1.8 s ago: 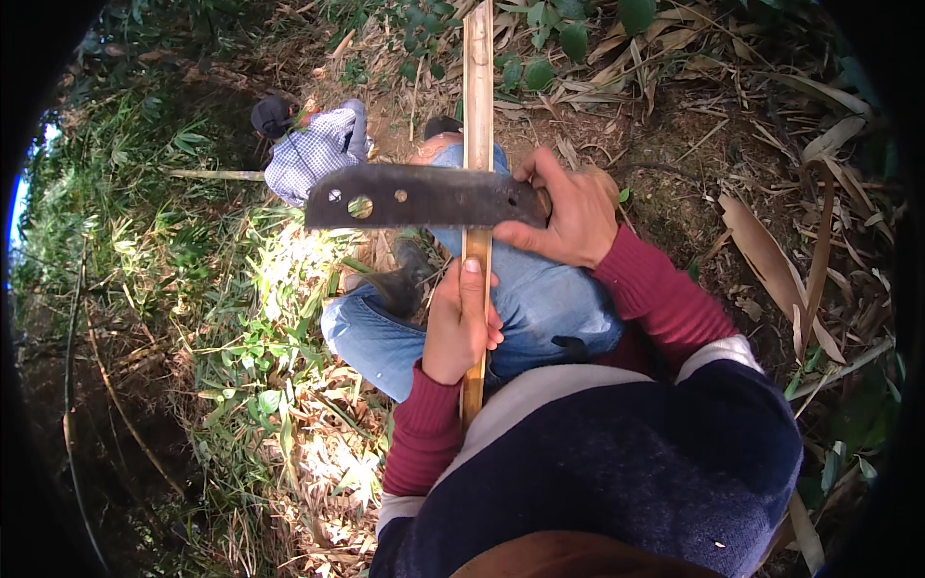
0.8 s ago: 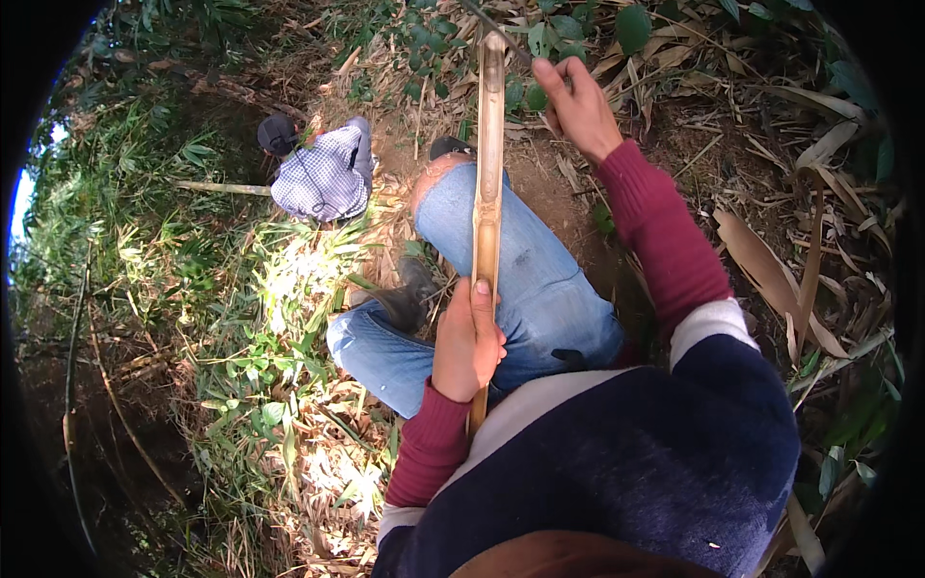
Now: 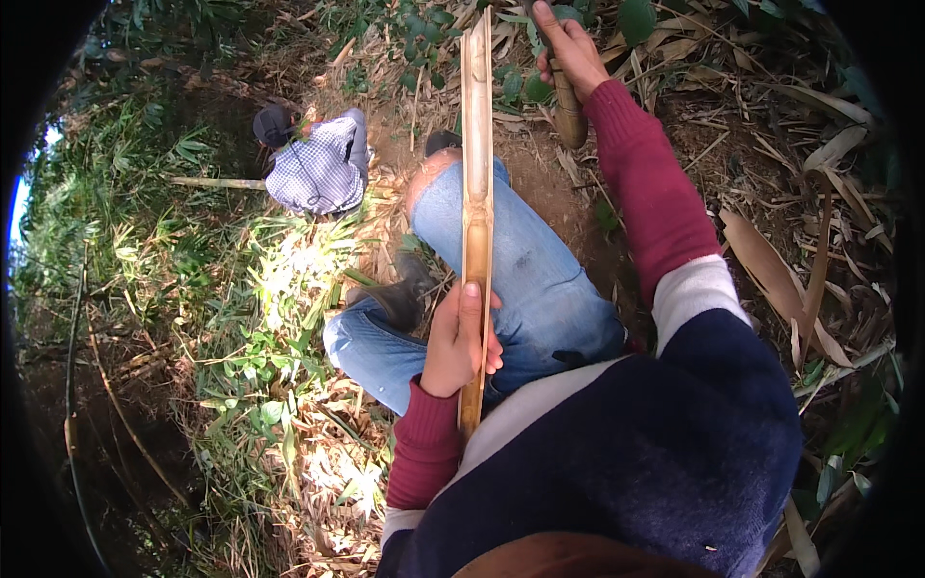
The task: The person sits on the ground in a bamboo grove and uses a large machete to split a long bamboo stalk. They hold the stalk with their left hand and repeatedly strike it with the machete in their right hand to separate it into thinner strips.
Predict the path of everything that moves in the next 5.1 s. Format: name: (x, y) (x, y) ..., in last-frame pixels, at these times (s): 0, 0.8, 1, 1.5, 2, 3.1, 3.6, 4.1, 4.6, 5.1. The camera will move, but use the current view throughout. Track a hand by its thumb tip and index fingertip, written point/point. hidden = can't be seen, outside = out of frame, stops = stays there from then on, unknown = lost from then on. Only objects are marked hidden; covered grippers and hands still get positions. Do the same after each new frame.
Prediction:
machete with wooden handle: (549, 43) (548, 34) (546, 39) (518, 75) (509, 79) (499, 157) (496, 174) (505, 136) (501, 142) (488, 201)
split bamboo strip: (477, 224) (484, 225) (485, 226) (482, 226) (480, 224) (480, 218) (478, 224) (480, 214) (480, 216) (481, 246)
right hand: (536, 7)/(552, 18) (516, 55)/(532, 45) (520, 63)/(541, 55) (520, 94)/(533, 72) (513, 127)/(525, 101) (506, 191)/(519, 162) (510, 198)/(525, 149) (516, 188)/(535, 154) (507, 208)/(521, 170) (506, 239)/(518, 196)

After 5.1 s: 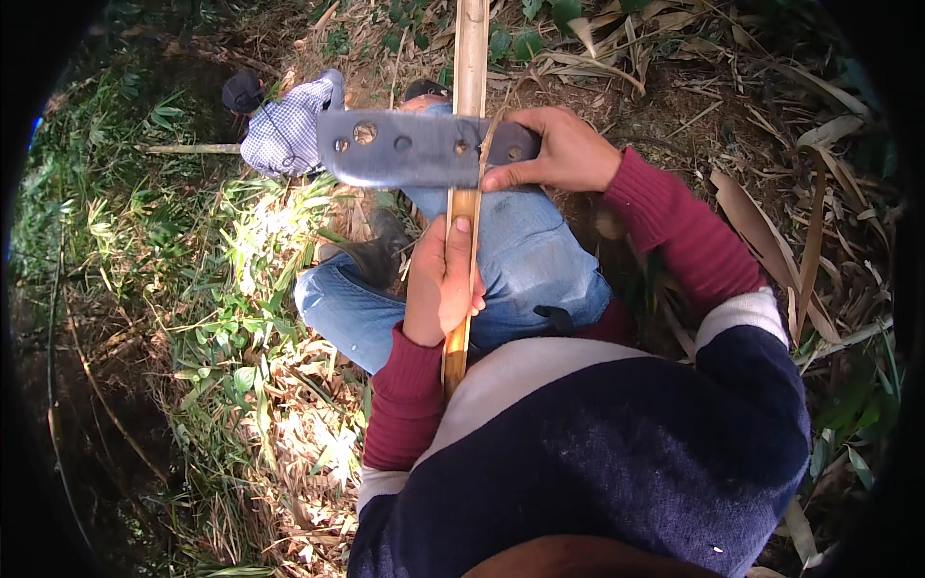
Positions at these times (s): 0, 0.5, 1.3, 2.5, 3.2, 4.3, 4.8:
machete with wooden handle: (474, 149) (491, 111) (481, 164) (495, 101) outside (490, 37) (474, 118)
split bamboo strip: (464, 194) (468, 171) (455, 120) (427, 102) (452, 82) (453, 115) (449, 176)
left hand: (460, 220)/(478, 245) (435, 395)/(444, 389) (441, 291)/(457, 302) (433, 249)/(444, 237) (433, 279)/(422, 248) (431, 278)/(422, 247) (444, 270)/(431, 244)
right hand: (491, 187)/(505, 146) (496, 151)/(507, 125) (492, 187)/(507, 150) (515, 107)/(508, 131) outside (483, 59)/(506, 59) (479, 144)/(500, 121)

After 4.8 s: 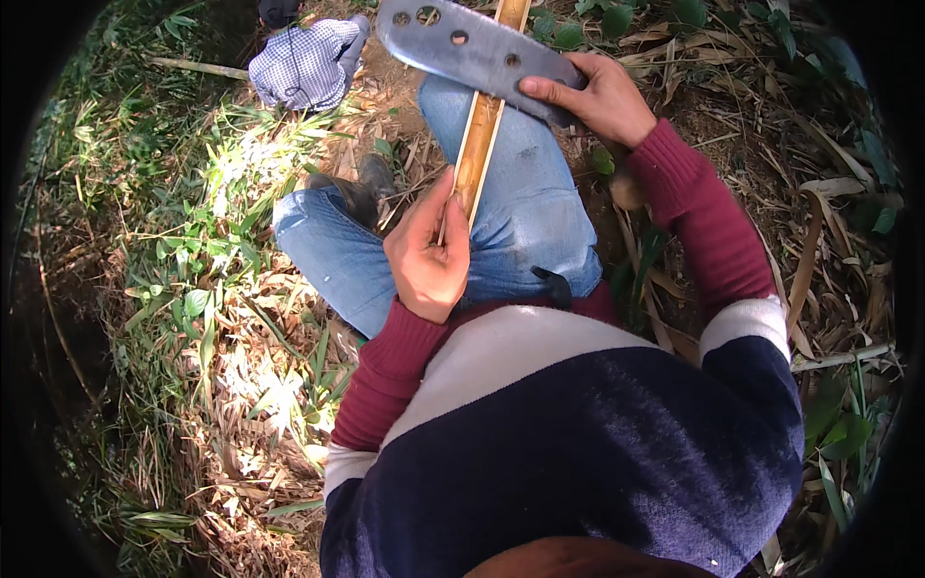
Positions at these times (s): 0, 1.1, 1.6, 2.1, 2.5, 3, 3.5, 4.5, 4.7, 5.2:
machete with wooden handle: (520, 69) (642, 42) (681, 14) (636, 34) (551, 70) (530, 73) (538, 40) (589, 1) (612, 4) (636, 14)
split bamboo strip: (484, 113) (530, 31) (566, 40) (528, 77) (476, 105) (456, 105) (350, 116) (288, 151) (340, 86) (409, 72)
left hand: (453, 204)/(446, 174) (429, 269)/(453, 238) (416, 258)/(422, 233) (428, 263)/(423, 228) (479, 43)/outside (469, 11)/(465, 10) (322, 7)/outside (273, 152)/(338, 119) (309, 102)/(399, 72) (418, 110)/(410, 75)
right hand: (523, 90)/(540, 83) (649, 33)/(610, 31) (686, 18)/outside (633, 45)/(573, 20) (549, 76)/(503, 71) (520, 94)/(489, 91) (546, 56)/(513, 72) (591, 37)/(576, 37) (610, 27)/(596, 18) (634, 31)/(612, 23)

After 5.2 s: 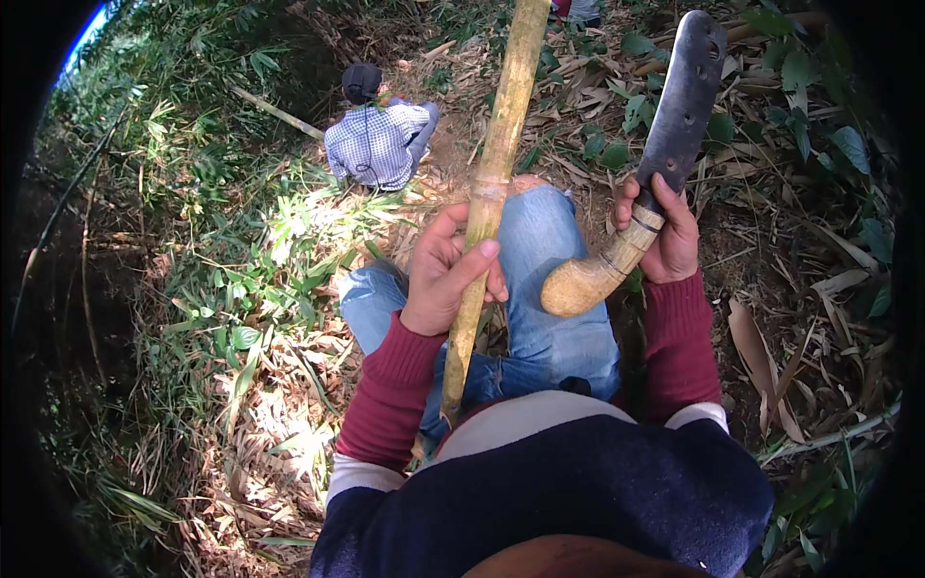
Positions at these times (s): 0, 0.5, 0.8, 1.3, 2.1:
machete with wooden handle: (665, 159) (622, 125) (499, 221) (536, 170) (684, 105)
split bamboo strip: (486, 205) (490, 191) (517, 178) (511, 215) (474, 165)
left hand: (490, 240)/(486, 206) (478, 210)/(510, 202) (514, 244)/(519, 240) (519, 243)/(521, 222) (473, 211)/(484, 189)
right hand: (662, 175)/(646, 167) (622, 181)/(620, 154) (567, 226)/(554, 205) (593, 194)/(593, 179) (663, 128)/(665, 123)

